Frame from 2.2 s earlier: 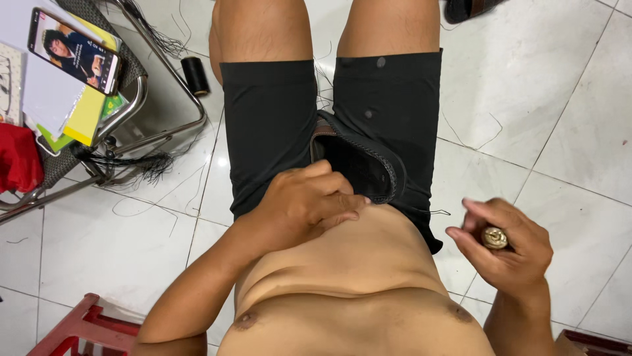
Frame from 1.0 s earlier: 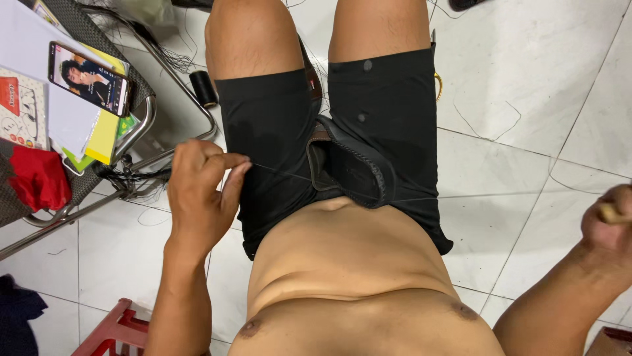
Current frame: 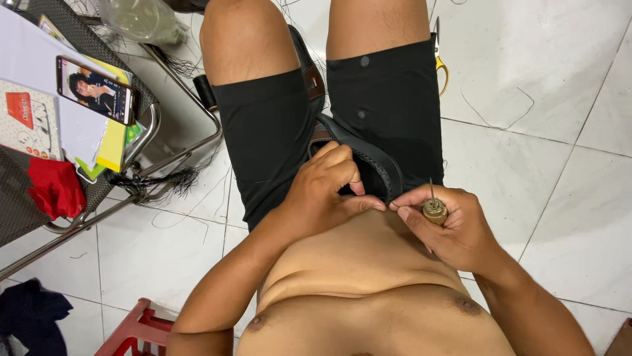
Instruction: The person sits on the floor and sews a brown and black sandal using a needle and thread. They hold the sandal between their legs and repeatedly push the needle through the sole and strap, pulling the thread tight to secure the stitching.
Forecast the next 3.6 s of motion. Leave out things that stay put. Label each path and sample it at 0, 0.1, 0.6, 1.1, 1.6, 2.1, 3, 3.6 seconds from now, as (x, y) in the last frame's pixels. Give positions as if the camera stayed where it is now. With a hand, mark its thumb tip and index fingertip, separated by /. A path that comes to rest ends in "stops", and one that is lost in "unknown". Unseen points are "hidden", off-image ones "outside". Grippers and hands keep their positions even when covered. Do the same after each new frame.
wooden-handled sewing awl: (434, 209) (434, 219) (437, 207) (436, 203) (439, 200) (448, 190) (444, 195) (480, 209)
black sewing thread: (388, 207) (387, 210) (288, 189) (270, 156) (270, 156) (282, 187) (275, 201) (364, 193)
left hand: (384, 210)/(359, 195) (391, 222)/(384, 197) (198, 180)/(182, 172) (380, 183)/(393, 159) (397, 179)/(404, 159) (380, 194)/(378, 199) (386, 223)/(390, 223) (388, 219)/(382, 179)
right hand: (405, 220)/(397, 213) (408, 234)/(399, 221) (443, 221)/(413, 199) (447, 217)/(406, 196) (438, 210)/(408, 195) (443, 203)/(425, 188) (433, 207)/(417, 190) (479, 224)/(449, 196)

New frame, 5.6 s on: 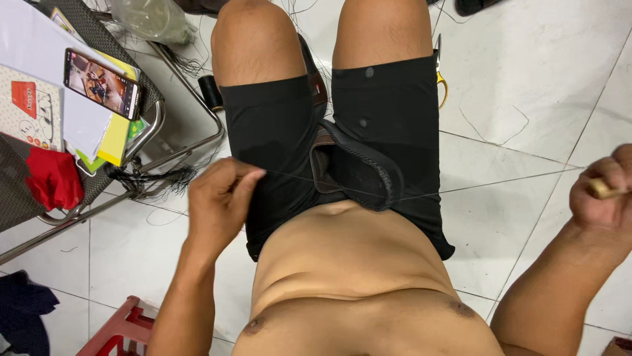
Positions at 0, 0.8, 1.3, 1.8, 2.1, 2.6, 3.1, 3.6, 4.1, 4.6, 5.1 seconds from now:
black sandal with brown strap: (355, 167) (364, 161) (360, 162) (360, 162) (363, 163) (358, 156) (361, 159) (361, 152) (358, 155) (358, 156) (349, 167)
wooden-handled sewing awl: (600, 188) (441, 213) (456, 245) (437, 207) (441, 205) (445, 199) (447, 199) (447, 205) (479, 213) (469, 223) (460, 228)
black sewing thread: (439, 193) (390, 208) (393, 233) (282, 182) (282, 182) (282, 182) (279, 209) (290, 199) (378, 198) (417, 206) (366, 201)
left hand: (261, 176)/(260, 182) (384, 212)/(377, 195) (380, 244)/(379, 235) (262, 178)/(214, 134) (393, 217)/(390, 159) (399, 214)/(401, 160) (387, 201)/(392, 199) (396, 201)/(401, 193) (398, 223)/(387, 196) (391, 219)/(378, 194) (349, 223)/(342, 226)
right hand: outside (407, 224)/(402, 216) (466, 254)/(419, 224) (440, 219)/(407, 195) (452, 218)/(413, 196) (442, 216)/(414, 193) (442, 211)/(422, 194) (438, 217)/(419, 199) (478, 231)/(454, 197) (457, 245)/(454, 213) (417, 229)/(425, 230)

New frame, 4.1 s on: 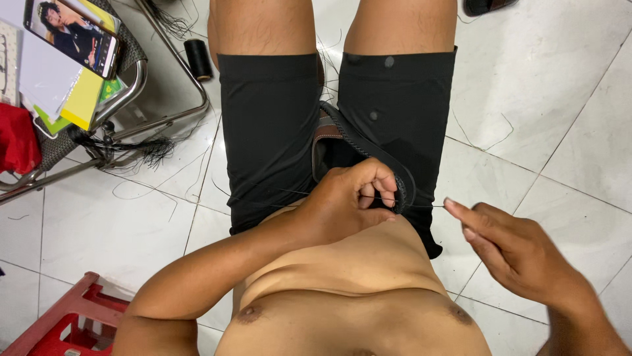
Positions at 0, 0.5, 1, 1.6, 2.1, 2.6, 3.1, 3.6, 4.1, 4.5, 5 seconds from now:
black sandal with brown strap: (361, 151) (361, 153) (353, 164) (348, 176) (356, 163) (360, 166) (360, 166) (365, 164) (358, 161) (358, 161) (364, 161)
wooden-handled sewing awl: (474, 222) (463, 230) (462, 237) (469, 222) (534, 217) (582, 213) (445, 217) (439, 226) (459, 257) (424, 221) (437, 219)
black sewing thread: (377, 198) (417, 210) (370, 202) (393, 223) (454, 189) (433, 206) (296, 190) (391, 217) (389, 239) (306, 208) (291, 201)
left hand: (396, 226)/(390, 197) (391, 222)/(380, 195) (348, 223)/(341, 225) (366, 235)/(354, 241) (377, 226)/(372, 198) (246, 185)/(247, 192) (362, 250)/(363, 243) (385, 221)/(362, 202) (362, 260)/(340, 239) (255, 172)/(236, 143) (391, 193)/(392, 176)
right hand: (471, 239)/(452, 204) (451, 252)/(448, 219) (418, 235)/(426, 236) (448, 228)/(448, 227) (524, 154)/(524, 171) (629, 203)/(629, 222) (411, 220)/(415, 204) (406, 231)/(402, 222) (465, 266)/(426, 228) (421, 235)/(394, 213) (447, 235)/(404, 209)

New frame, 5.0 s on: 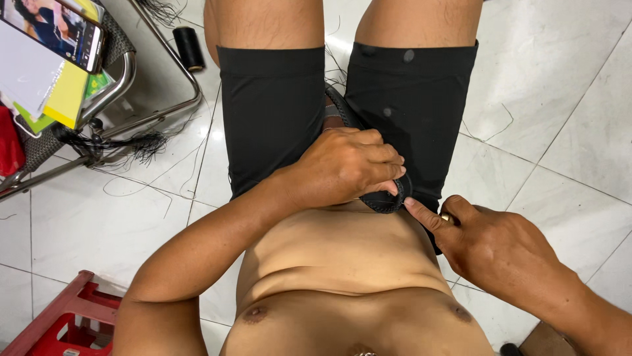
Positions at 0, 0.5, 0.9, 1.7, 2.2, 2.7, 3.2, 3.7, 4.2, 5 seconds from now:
black sandal with brown strap: (370, 158) (367, 154) (367, 151) (383, 145) (382, 144) (383, 172) (390, 155) (398, 196) (363, 195) (371, 227)
wooden-handled sewing awl: (446, 218) (425, 211) (428, 209) (439, 205) (438, 206) (452, 199) (470, 190) outside outside outside
black sewing thread: (296, 202) (282, 196) (272, 191) (275, 190) (258, 190) (288, 205) (326, 224) (375, 248) (522, 141) (576, 120)
left hand: (401, 193)/(402, 175) (400, 190)/(401, 174) (373, 227)/(371, 234) (401, 209)/(404, 206) (393, 193)/(398, 177) (389, 177)/(391, 149) (408, 156)/(396, 134) (410, 204)/(431, 149) (368, 205)/(378, 154) (386, 255)/(411, 200)
right hand: (456, 234)/(412, 207) (416, 222)/(415, 199) (424, 223)/(420, 199) (442, 213)/(443, 196) (440, 215)/(442, 199) (496, 259)/(456, 221) (435, 178)/(478, 144) (549, 222)/(620, 150) outside outside

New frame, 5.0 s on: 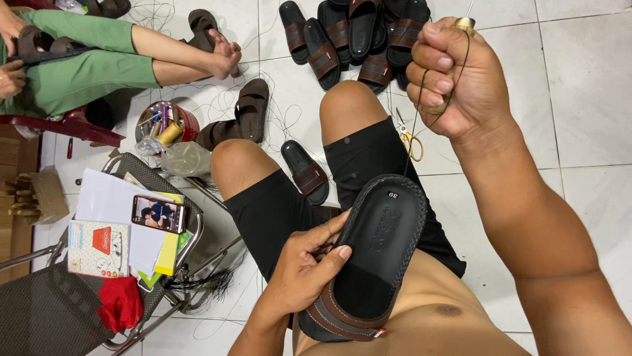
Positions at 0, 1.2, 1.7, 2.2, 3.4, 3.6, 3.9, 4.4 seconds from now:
black sandal with brown strap: (367, 257) (363, 214) (336, 211) (340, 217) (352, 218) stops
wooden-handled sewing awl: (456, 44) (438, 181) hidden hidden (416, 248) (408, 244) (406, 247) (423, 252)
black sewing thread: (414, 133) (435, 191) (460, 240) (412, 196) hidden hidden hidden hidden
left hand: (349, 253)/(355, 215) (354, 204)/(359, 182) (357, 260)/(373, 260) (158, 266)/(146, 264) (347, 220)/(356, 216) (329, 229)/(330, 217) (216, 232)/(215, 228) (191, 245)/(191, 243)
right hand: (427, 32)/(447, 48) (409, 207)/(413, 200) (623, 243)/outside (534, 152)/(521, 142) (426, 258)/(404, 236) (409, 258)/(388, 243) (406, 258)/(387, 244) (421, 268)/(405, 234)

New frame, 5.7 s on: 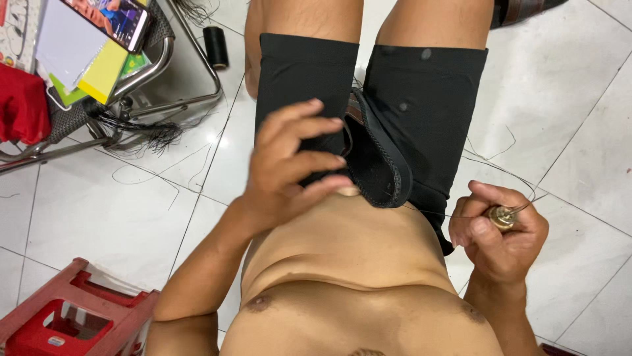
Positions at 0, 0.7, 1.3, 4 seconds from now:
black sandal with brown strap: (376, 152) (384, 157) (376, 157) (318, 183)
wooden-handled sewing awl: (502, 218) (463, 235) (423, 221) hidden
left hand: (352, 186)/(340, 167) (432, 163)/(421, 163) (377, 154)/(367, 149) (368, 314)/(367, 298)
right hand: (478, 225)/(478, 188) (457, 249)/(444, 215) (422, 234)/(411, 210) (533, 127)/(543, 80)

